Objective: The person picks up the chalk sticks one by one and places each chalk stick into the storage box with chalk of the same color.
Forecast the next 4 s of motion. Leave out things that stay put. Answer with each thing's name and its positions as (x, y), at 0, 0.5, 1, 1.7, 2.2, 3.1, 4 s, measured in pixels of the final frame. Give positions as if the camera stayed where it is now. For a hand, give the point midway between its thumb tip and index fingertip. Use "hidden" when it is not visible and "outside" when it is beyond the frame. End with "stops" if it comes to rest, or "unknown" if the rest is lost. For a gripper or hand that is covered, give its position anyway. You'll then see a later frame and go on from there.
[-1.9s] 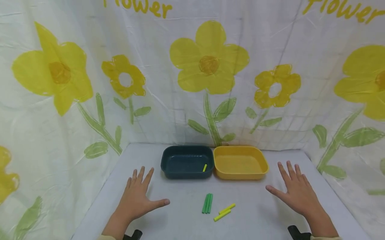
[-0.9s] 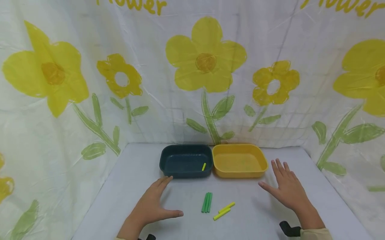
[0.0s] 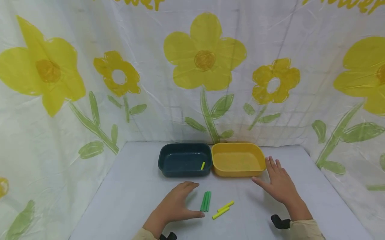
left hand: (199, 199) (206, 199) (208, 202) (219, 204) (223, 205) (222, 206) (209, 203)

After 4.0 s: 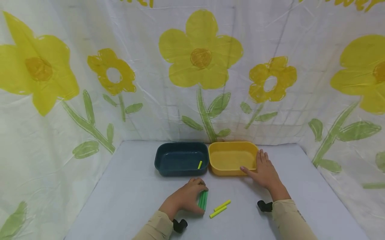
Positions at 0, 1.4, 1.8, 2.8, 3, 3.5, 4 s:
green chalk stick: (206, 201) (217, 177) (217, 168) (216, 163) (252, 164) stops
left hand: (205, 202) (216, 178) (216, 168) (215, 162) (215, 162) (214, 164) (212, 170)

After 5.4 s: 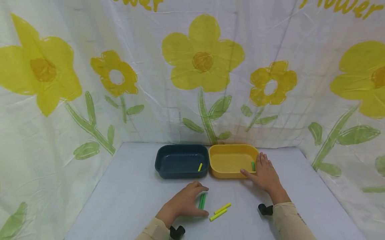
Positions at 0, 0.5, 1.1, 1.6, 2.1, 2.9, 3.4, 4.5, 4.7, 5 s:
green chalk stick: (203, 202) (203, 203) (203, 203) (204, 202) (209, 195) (212, 189) (214, 184) (217, 171) (217, 170) (216, 168)
left hand: (207, 202) (204, 205) (203, 205) (204, 203) (208, 196) (212, 189) (214, 185) (216, 172) (216, 170) (215, 168)

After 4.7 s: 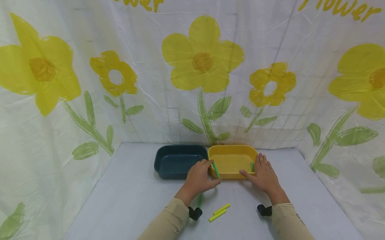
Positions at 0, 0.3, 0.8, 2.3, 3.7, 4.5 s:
green chalk stick: (217, 171) (215, 168) (217, 167) (239, 166) stops
green chalk stick: (200, 201) (200, 201) (200, 201) (200, 201) (200, 203) (205, 194)
left hand: (215, 171) (214, 169) (216, 167) (210, 191) (201, 206) (205, 195)

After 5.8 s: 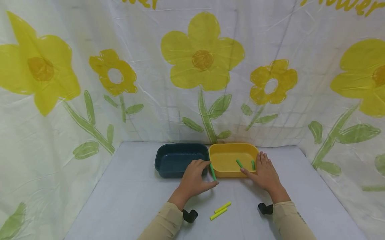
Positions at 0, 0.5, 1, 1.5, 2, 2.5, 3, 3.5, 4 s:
green chalk stick: (213, 173) (214, 170) (215, 167) (216, 166) (231, 165) stops
left hand: (213, 173) (214, 170) (215, 168) (217, 168) (217, 165) (221, 177) (221, 193) (206, 189) (183, 172)

